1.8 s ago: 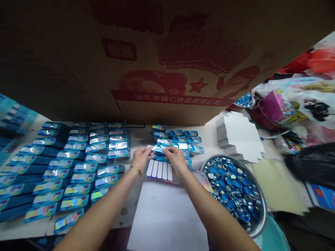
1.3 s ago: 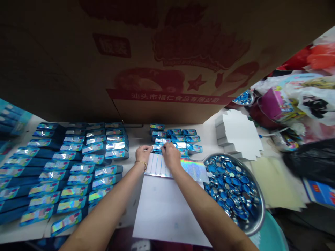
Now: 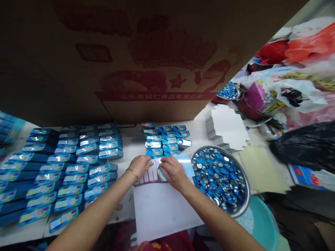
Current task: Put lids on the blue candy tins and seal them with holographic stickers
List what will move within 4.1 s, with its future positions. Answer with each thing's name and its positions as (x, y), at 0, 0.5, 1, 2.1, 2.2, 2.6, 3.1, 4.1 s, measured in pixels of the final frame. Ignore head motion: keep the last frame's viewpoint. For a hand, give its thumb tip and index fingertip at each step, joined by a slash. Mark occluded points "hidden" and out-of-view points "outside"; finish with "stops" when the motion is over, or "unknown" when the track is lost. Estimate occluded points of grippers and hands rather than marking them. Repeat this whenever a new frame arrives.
holographic sticker sheet with white backing: (164, 195) (162, 198) (162, 198) (168, 198) (168, 199) (163, 202) stops
left hand: (154, 163)/(152, 166) (145, 152)/(145, 156) (145, 151)/(145, 154) (159, 165)/(156, 166) (159, 166)/(156, 167) (155, 172)/(153, 174) (141, 164)/(145, 161) (147, 160)/(145, 156)
right hand: (162, 165)/(159, 165) (155, 151)/(155, 153) (157, 150)/(157, 149) (168, 167)/(166, 166) (167, 167)/(164, 163) (165, 178)/(160, 176) (156, 162)/(156, 165) (158, 158)/(157, 158)

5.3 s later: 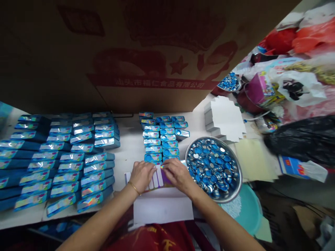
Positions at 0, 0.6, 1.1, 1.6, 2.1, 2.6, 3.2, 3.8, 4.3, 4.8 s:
holographic sticker sheet with white backing: (161, 190) (158, 192) (157, 198) (157, 198) (157, 198) (161, 201) (161, 199) (107, 212) (66, 204) (89, 197)
holographic sticker: hidden hidden hidden hidden hidden hidden hidden hidden (138, 182) (146, 178)
left hand: (156, 168)/(155, 172) (151, 169)/(152, 170) (140, 161)/(143, 157) (143, 159)/(143, 160) (143, 157)/(144, 159) (151, 168)/(151, 164) (166, 185)/(162, 186) (106, 186)/(103, 190) (98, 149)/(96, 147) (142, 172)/(143, 169)
right hand: (167, 168)/(163, 168) (161, 174)/(156, 173) (155, 157)/(155, 160) (155, 157)/(155, 159) (156, 156)/(156, 156) (169, 169)/(167, 162) (177, 184)/(173, 187) (134, 195)/(128, 194) (153, 171)/(154, 172) (155, 172)/(155, 173)

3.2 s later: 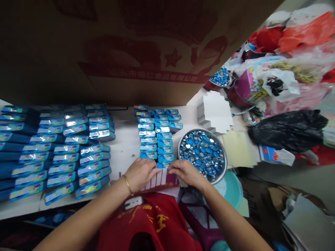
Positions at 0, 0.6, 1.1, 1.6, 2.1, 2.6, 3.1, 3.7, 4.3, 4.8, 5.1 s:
holographic sticker sheet with white backing: (156, 181) (107, 191) (65, 190) (88, 182) (88, 182) (96, 177) (94, 184) (93, 185) (89, 186) (86, 183) (83, 181)
holographic sticker: hidden hidden (136, 165) (143, 163) (144, 157) (141, 156) stops
holographic sticker: hidden hidden hidden hidden hidden hidden hidden hidden hidden (130, 161) (136, 168)
left hand: (160, 170)/(157, 172) (105, 170)/(102, 174) (94, 139)/(92, 138) (138, 160)/(138, 158) (138, 155)/(139, 153) (106, 144)/(108, 136) (107, 151)/(102, 144) (106, 151)/(103, 144) (105, 152)/(104, 144) (110, 154)/(116, 148) (129, 167)/(129, 161)
right hand: (170, 169)/(166, 172) (132, 176)/(126, 175) (148, 158)/(149, 160) (150, 160)/(151, 161) (152, 155)/(150, 156) (153, 159)/(147, 155) (109, 146)/(107, 141) (112, 150)/(109, 144) (111, 151)/(109, 150) (130, 159)/(130, 160) (141, 166)/(141, 167)

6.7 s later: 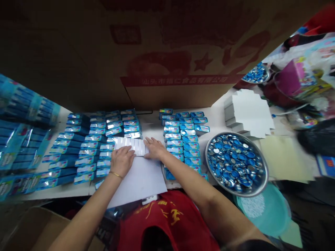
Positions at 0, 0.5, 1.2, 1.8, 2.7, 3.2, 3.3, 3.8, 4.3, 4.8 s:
holographic sticker sheet with white backing: (135, 171) (111, 184) (112, 167) (105, 165) stops
holographic sticker: hidden hidden (152, 153) (171, 176) (173, 176) hidden hidden hidden hidden hidden
row of blue candy tins: (175, 151) (175, 151) (175, 151) (175, 151) (175, 160) (169, 157) (159, 156) (147, 154) (147, 156) (148, 157)
row of blue candy tins: (171, 126) (171, 126) (171, 126) (171, 126) (171, 126) (171, 126) (171, 126) (170, 125) (160, 125) (150, 126)
left hand: (135, 154)/(136, 150) (136, 148)/(137, 142) (133, 137)/(133, 139) (165, 174)/(163, 169) (175, 181)/(172, 160) (170, 178)/(169, 160) (163, 177)/(161, 160) (169, 154)/(166, 137) (161, 154)/(159, 139) (147, 168)/(144, 151)
right hand: (146, 153)/(144, 138) (140, 147)/(137, 145) (157, 155)/(155, 156) (176, 176)/(176, 177) (176, 169)/(177, 157) (157, 159)/(164, 144) (149, 159)/(156, 144) (162, 125)/(168, 115) (147, 122)/(153, 114) (154, 120)/(158, 114)

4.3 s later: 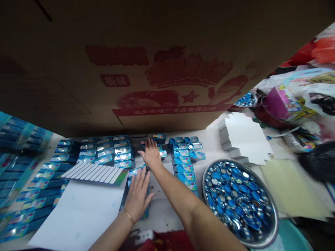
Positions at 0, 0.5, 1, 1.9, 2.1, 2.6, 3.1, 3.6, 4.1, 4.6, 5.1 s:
holographic sticker sheet with white backing: (84, 208) (84, 208) (84, 208) (86, 216) (90, 212) (100, 208) (82, 234) outside (118, 219) (119, 212) (119, 212)
holographic sticker: hidden hidden hidden hidden hidden hidden hidden hidden (178, 213) (188, 218) (190, 213)
row of blue candy tins: (154, 152) (143, 153) stops
blue candy tin: (159, 138) (159, 138) (166, 140) (169, 139) (175, 139) stops
left hand: (152, 190)/(151, 172) (135, 211)/(133, 190) (79, 194)/(71, 176) (89, 179)/(91, 166) (109, 178)/(110, 163) (113, 177)/(109, 181) (116, 212)/(106, 213) (152, 222)/(139, 222) (158, 187)/(157, 176) (190, 230)/(184, 216) (189, 220)/(181, 214)
right hand: (140, 150)/(146, 141) (147, 148)/(151, 140) (149, 136)/(148, 133) (167, 140)/(170, 130) (172, 141)/(180, 133) (144, 179)/(141, 167) (137, 227)/(132, 213) (170, 231)/(162, 218) (206, 230)/(202, 225) (207, 230)/(203, 227) (209, 224)/(205, 221)

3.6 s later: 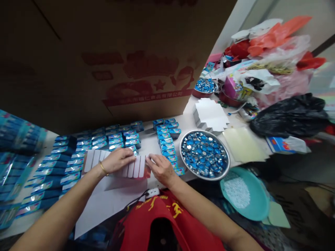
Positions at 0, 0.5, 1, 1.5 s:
holographic sticker sheet with white backing: (110, 188) (117, 174) (116, 170) (116, 170)
holographic sticker: hidden (161, 167) (171, 175) (173, 173)
left hand: (137, 158)/(129, 163) (142, 146)/(142, 142) (168, 173)/(165, 169) (169, 171)/(163, 170)
right hand: (150, 164)/(145, 159) (172, 160)/(171, 160) (179, 171)/(178, 171) (182, 170)/(180, 170)

